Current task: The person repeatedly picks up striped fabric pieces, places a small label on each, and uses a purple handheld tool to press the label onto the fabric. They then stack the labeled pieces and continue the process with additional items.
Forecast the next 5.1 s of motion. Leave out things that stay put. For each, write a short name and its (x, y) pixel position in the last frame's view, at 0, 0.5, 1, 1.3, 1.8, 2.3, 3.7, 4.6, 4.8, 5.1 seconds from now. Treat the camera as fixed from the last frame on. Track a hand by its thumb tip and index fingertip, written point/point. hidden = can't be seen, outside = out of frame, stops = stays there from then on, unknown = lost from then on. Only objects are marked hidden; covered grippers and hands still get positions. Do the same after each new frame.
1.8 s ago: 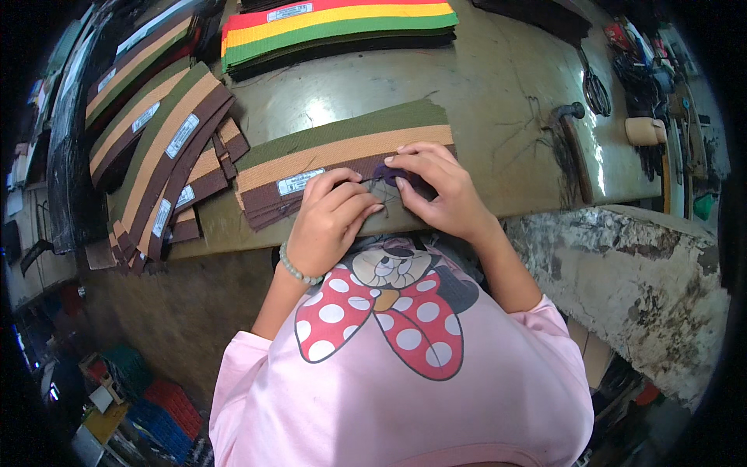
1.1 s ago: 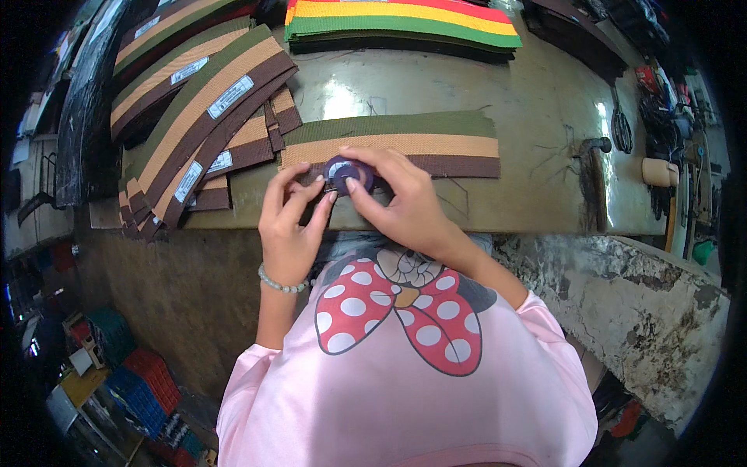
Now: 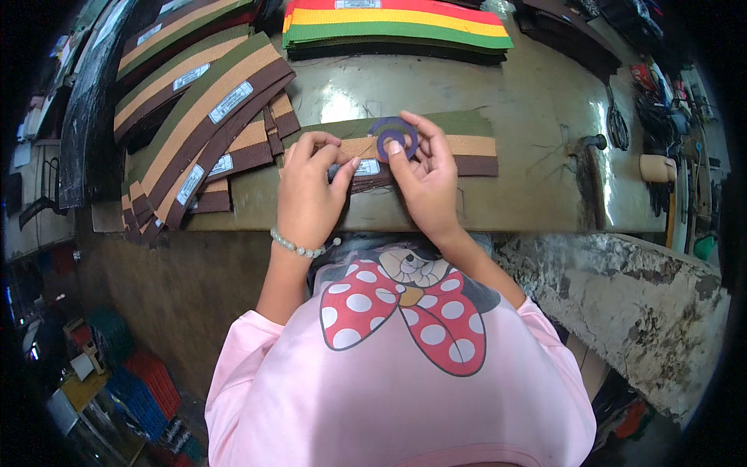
purple spiral coil: (394, 139) (387, 142) (377, 152) (351, 162) (364, 132) (328, 142) (391, 129) (420, 131) (428, 127) (434, 133)
green, tan and brown striped strap: (381, 147) (381, 147) (381, 147) (381, 147) (381, 147) (396, 143) (417, 164) (438, 163) stops
left hand: (351, 164)/(341, 156) (347, 166)/(339, 152) (323, 146)/(319, 142) (304, 143)/(304, 141) (293, 155)/(302, 137) (311, 155)/(311, 138) (376, 125)/(371, 117) (412, 122)/(401, 118) (421, 119)/(409, 114) (426, 124)/(415, 119)
right hand: (391, 144)/(400, 113) (384, 150)/(391, 118) (375, 160)/(380, 127) (355, 171)/(356, 137) (374, 140)/(359, 107) (423, 166)/(422, 140) (464, 129)/(467, 126) (469, 128)/(468, 127) (474, 123)/(467, 122) (475, 120)/(468, 120)

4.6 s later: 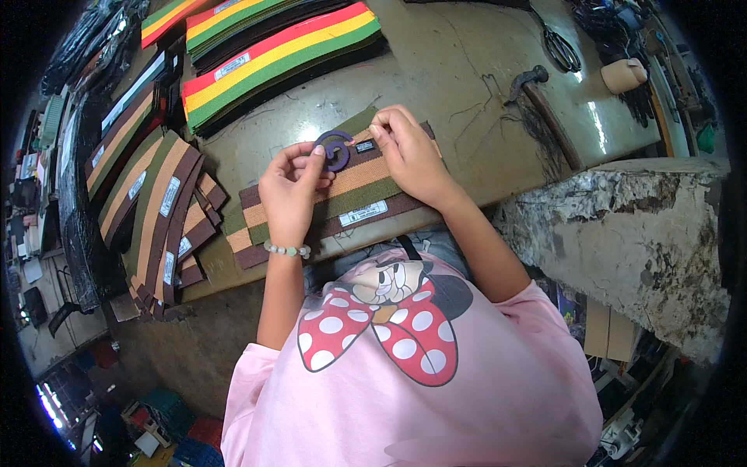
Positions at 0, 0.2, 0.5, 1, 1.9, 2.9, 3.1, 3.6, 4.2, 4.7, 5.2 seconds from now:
purple spiral coil: (333, 152) (337, 145) (345, 148) (329, 147) (352, 152) (229, 198) (247, 197) (263, 201) (242, 199) (184, 285) (200, 279)
green, tan and brown striped strap: (348, 179) (347, 183) (347, 183) (347, 183) (347, 183) (335, 189) (332, 190) (338, 188) (335, 187) (280, 88) (177, 190)
green, tan and brown striped strap: (336, 219) (336, 219) (336, 219) (336, 219) (336, 219) (336, 219) (336, 219) (336, 219) (336, 219) (336, 219) (307, 207)
left hand: (319, 148)/(313, 146) (323, 143)/(317, 141) (330, 145)/(324, 143) (315, 147)/(307, 143) (338, 147)/(332, 143) (212, 207)/(214, 196) (231, 205)/(228, 195) (251, 202)/(246, 195) (224, 206)/(221, 200) (170, 296)/(164, 284) (187, 288)/(184, 277)
right hand: (374, 128)/(377, 126) (377, 122)/(373, 122) (379, 118)/(376, 120) (411, 126)/(418, 104) (380, 139)/(385, 141) (287, 204)/(286, 194) (291, 180)/(292, 172) (292, 172)/(293, 167) (387, 146)/(386, 103) (211, 93)/(204, 75) (319, 194)/(301, 152)

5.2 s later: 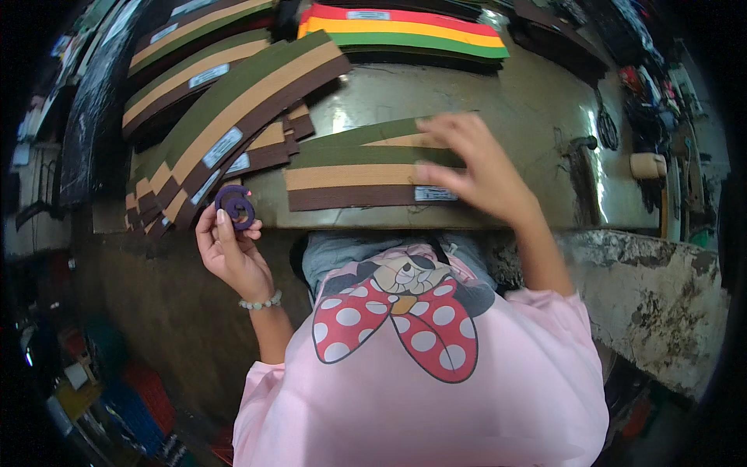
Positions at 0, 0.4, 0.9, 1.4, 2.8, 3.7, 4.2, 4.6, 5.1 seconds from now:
purple spiral coil: (236, 208) (381, 131) (410, 132) (416, 135) (407, 144) (411, 146) (322, 114) (335, 134) (398, 152)
green, tan and brown striped strap: (383, 175) (418, 124) (426, 124) (426, 124) (426, 124) (426, 124) (418, 119) (433, 131) (450, 134)
green, tan and brown striped strap: (391, 133) (467, 109) (484, 107) stops
left hand: (218, 212)/(215, 200) (360, 127)/(354, 114) (400, 123)/(394, 115) (407, 128)/(400, 119) (399, 135)/(391, 127) (403, 137)/(396, 127) (305, 117)/(301, 101) (317, 135)/(315, 119) (387, 148)/(382, 137)
right hand: (417, 166)/(416, 122) (452, 156)/(457, 138) (462, 139)/(462, 138) (462, 140)/(460, 138) (440, 163)/(443, 157) (440, 164)/(443, 159) (476, 145)/(481, 115) (402, 154)/(403, 147) (435, 151)/(434, 148)

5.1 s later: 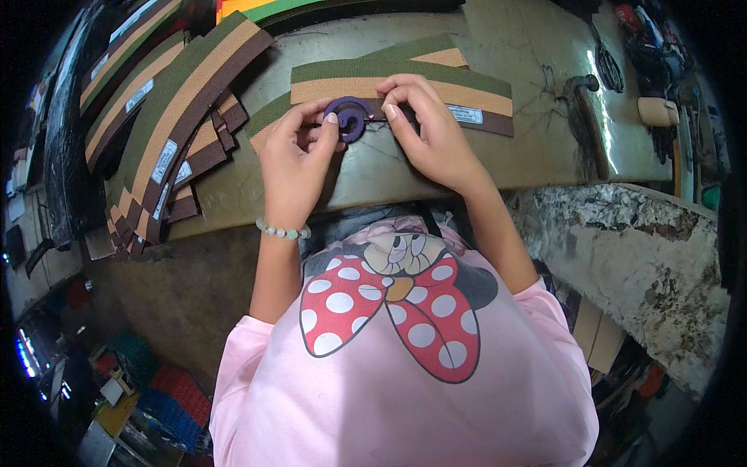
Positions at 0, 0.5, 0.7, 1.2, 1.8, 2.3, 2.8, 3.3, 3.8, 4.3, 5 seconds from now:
purple spiral coil: (348, 119) (308, 114) (333, 110) (335, 116) (343, 122) (329, 107) (335, 117) (359, 114) (359, 115) (302, 109) (320, 98)
green, tan and brown striped strap: (403, 89) (403, 89) (403, 89) (403, 89) (403, 89) (403, 89) (403, 89) (399, 81) (399, 79) (389, 73) (409, 80)
left hand: (332, 117)/(328, 105) (292, 114)/(286, 100) (312, 109)/(306, 96) (319, 115)/(316, 101) (327, 123)/(324, 106) (312, 110)/(303, 94) (319, 119)/(313, 102) (346, 115)/(340, 99) (341, 117)/(336, 100) (278, 112)/(270, 92) (294, 103)/(287, 80)
right hand: (389, 110)/(390, 106) (371, 136)/(364, 113) (375, 132)/(376, 117) (382, 125)/(384, 115) (389, 125)/(391, 118) (423, 129)/(437, 110) (390, 123)/(393, 113) (399, 123)/(399, 112) (437, 99)/(435, 93) (441, 99)/(434, 72) (380, 50)/(381, 39)

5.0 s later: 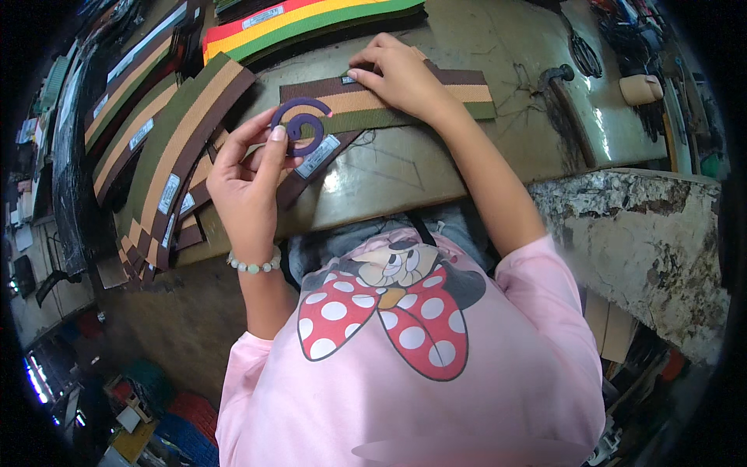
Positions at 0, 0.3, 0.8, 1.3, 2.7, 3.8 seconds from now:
purple spiral coil: (300, 127) (319, 119) (335, 90) (306, 97) (378, 94) (291, 102)
green, tan and brown striped strap: (386, 99) (383, 110) (376, 112) (376, 112) (386, 106) (375, 111)
left hand: (277, 134)/(270, 114) (301, 117)/(295, 102) (324, 88)/(318, 84) (296, 92)/(290, 87) (369, 86)/(362, 81) (269, 108)/(269, 94)
right hand: (355, 74)/(355, 63) (363, 84)/(365, 79) (363, 79)/(367, 78) (365, 74)/(368, 72) (415, 83)/(416, 81) (418, 133)/(418, 89)

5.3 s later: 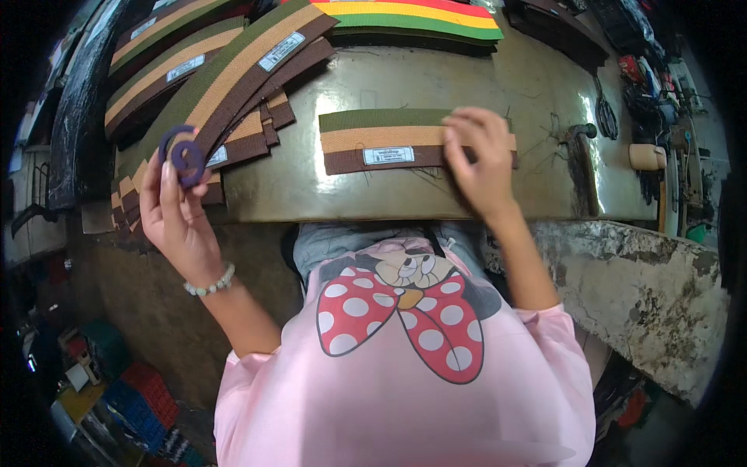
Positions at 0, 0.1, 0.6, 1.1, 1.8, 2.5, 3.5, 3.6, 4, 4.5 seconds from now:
purple spiral coil: (182, 156) (222, 140) (299, 153) (339, 171) (341, 145) (325, 142) (436, 163) stops
left hand: (162, 173)/(161, 154) (197, 155)/(195, 129) (282, 155)/(276, 136) (328, 167)/(322, 155) (328, 141)/(322, 133) (314, 137)/(309, 127) (429, 157)/(423, 143) stops
right hand: (448, 137)/(451, 125) (383, 181)/(386, 160) (381, 148)/(384, 144) (393, 134)/(389, 133) (392, 139)/(390, 140) (536, 108)/(538, 107) (476, 180)/(477, 172) (475, 180)/(477, 173) (477, 180)/(478, 173) (498, 169)/(492, 166)

